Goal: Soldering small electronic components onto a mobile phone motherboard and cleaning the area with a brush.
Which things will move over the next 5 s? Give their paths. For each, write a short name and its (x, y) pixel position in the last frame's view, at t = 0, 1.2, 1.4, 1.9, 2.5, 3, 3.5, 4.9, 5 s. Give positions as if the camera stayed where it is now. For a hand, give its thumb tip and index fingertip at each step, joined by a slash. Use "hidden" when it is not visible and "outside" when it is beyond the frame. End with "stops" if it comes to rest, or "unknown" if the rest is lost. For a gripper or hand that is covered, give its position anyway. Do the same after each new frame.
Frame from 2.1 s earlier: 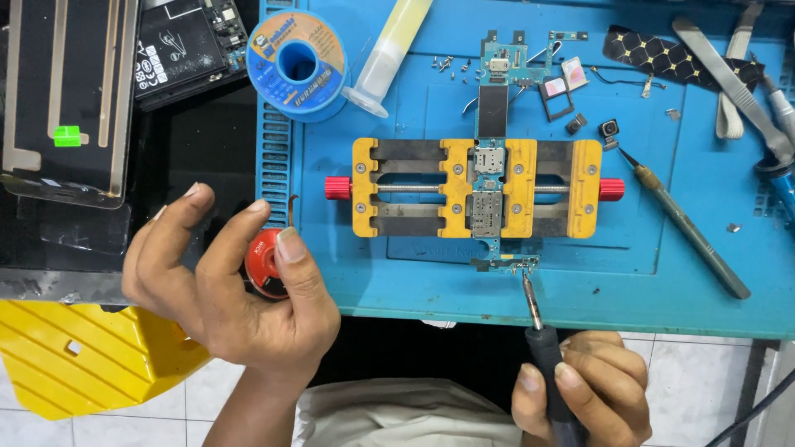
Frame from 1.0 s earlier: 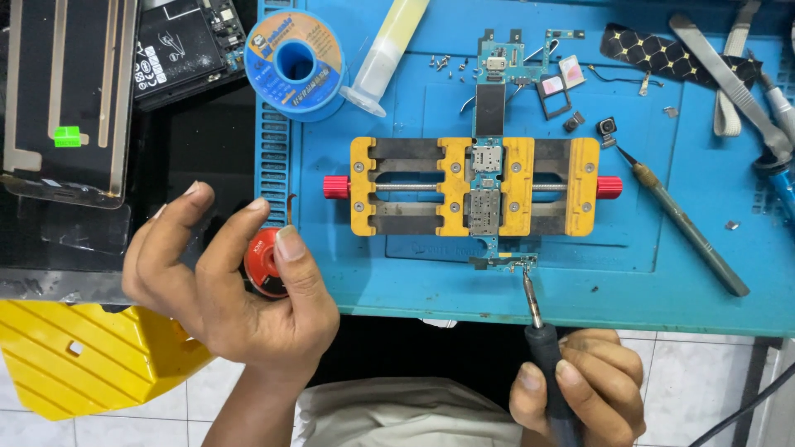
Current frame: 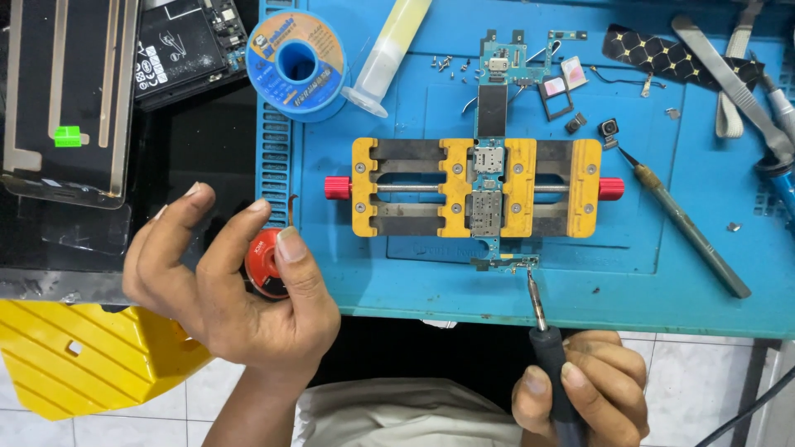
soldering iron with black grip: (553, 363) (709, 367) (727, 341) (721, 356) (706, 356) (700, 358) (642, 351) (595, 349) (588, 349)
red and black desoldering wick spool: (268, 263) (265, 267) (294, 274) (345, 364) (455, 356) (451, 325) (513, 357) (510, 348) (510, 348)
left hand: (279, 233)/(261, 211) (270, 259)/(211, 213) (317, 285)/(265, 231) (334, 357)/(348, 347) (441, 364)/(463, 358) (470, 355)/(460, 313) (557, 404)/(517, 349) (549, 395)/(512, 340) (548, 396)/(513, 341)
right hand: (535, 368)/(572, 374) (702, 371)/(703, 386) (730, 352)/(748, 366) (731, 374)/(746, 367) (728, 382)/(732, 369) (724, 387)/(731, 368) (641, 376)/(659, 347) (568, 363)/(593, 349) (561, 363)/(586, 353)

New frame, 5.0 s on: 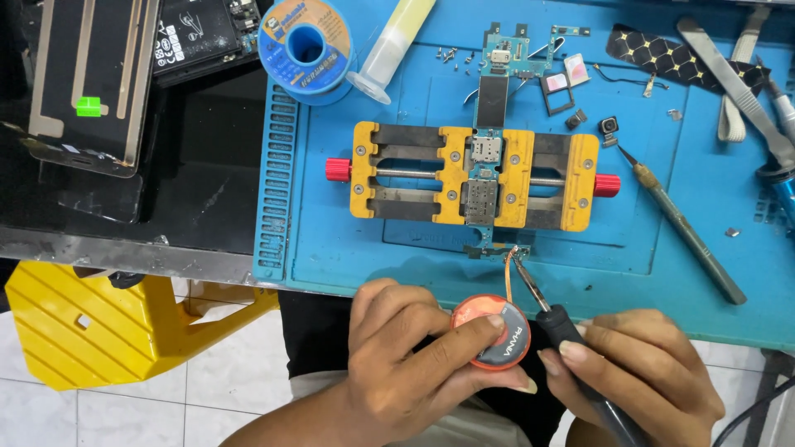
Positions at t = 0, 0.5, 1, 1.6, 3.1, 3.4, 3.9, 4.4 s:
right hand: (545, 357)/(569, 347) (539, 357)/(557, 352) (548, 356)/(551, 350) (539, 346)/(555, 349) (539, 361)/(558, 359) (533, 357)/(560, 355) (533, 352)/(560, 352) (533, 348)/(558, 349)

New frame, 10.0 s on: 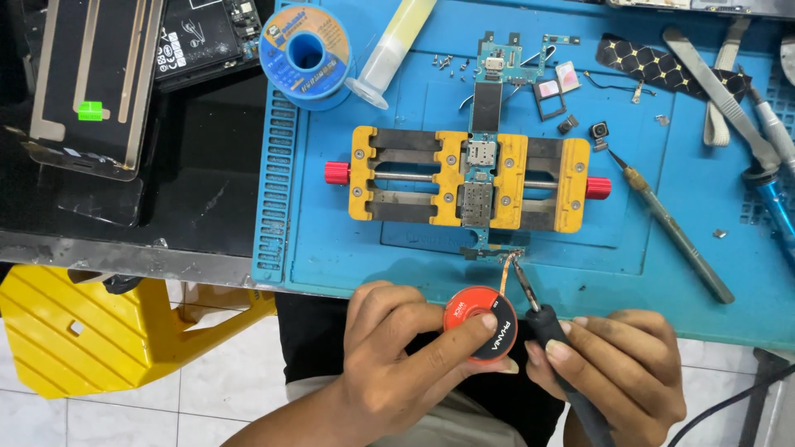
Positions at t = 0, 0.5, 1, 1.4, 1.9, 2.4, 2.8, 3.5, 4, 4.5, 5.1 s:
soldering iron with black grip: (556, 344) (555, 344) (559, 344) (552, 343) (572, 352) (564, 346) stops
right hand: (529, 345)/(553, 350) (528, 344)/(552, 350) (530, 345)/(555, 350) (527, 342)/(550, 349) (543, 360)/(577, 360) (535, 352)/(566, 350) (535, 351)/(565, 347) (531, 348)/(560, 349) stops

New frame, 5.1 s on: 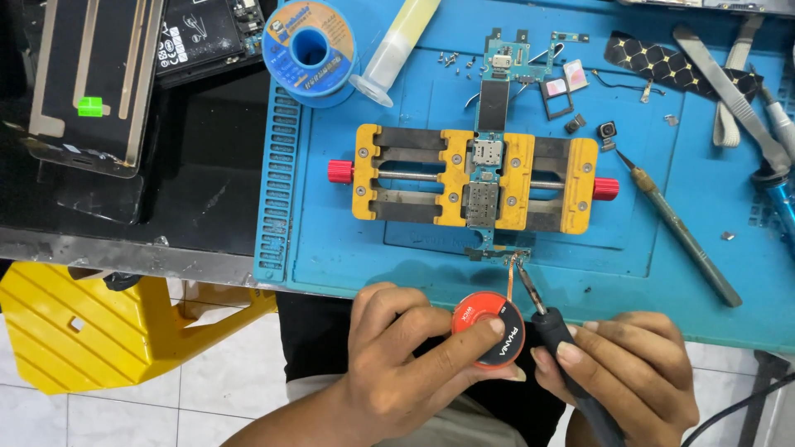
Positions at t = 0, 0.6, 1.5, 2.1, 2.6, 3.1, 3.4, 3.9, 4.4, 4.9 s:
soldering iron with black grip: (564, 346) (565, 346) (566, 346) (563, 345) (563, 346) (568, 350) (580, 351) (569, 346) (588, 361) (589, 347)
right hand: (536, 349)/(563, 352) (535, 349)/(564, 351) (537, 352)/(565, 353) (535, 350)/(564, 351) (536, 351)/(565, 352) (542, 358)/(572, 356) (551, 361)/(588, 358) (542, 352)/(572, 346) (562, 370)/(599, 362) (563, 355)/(597, 347)

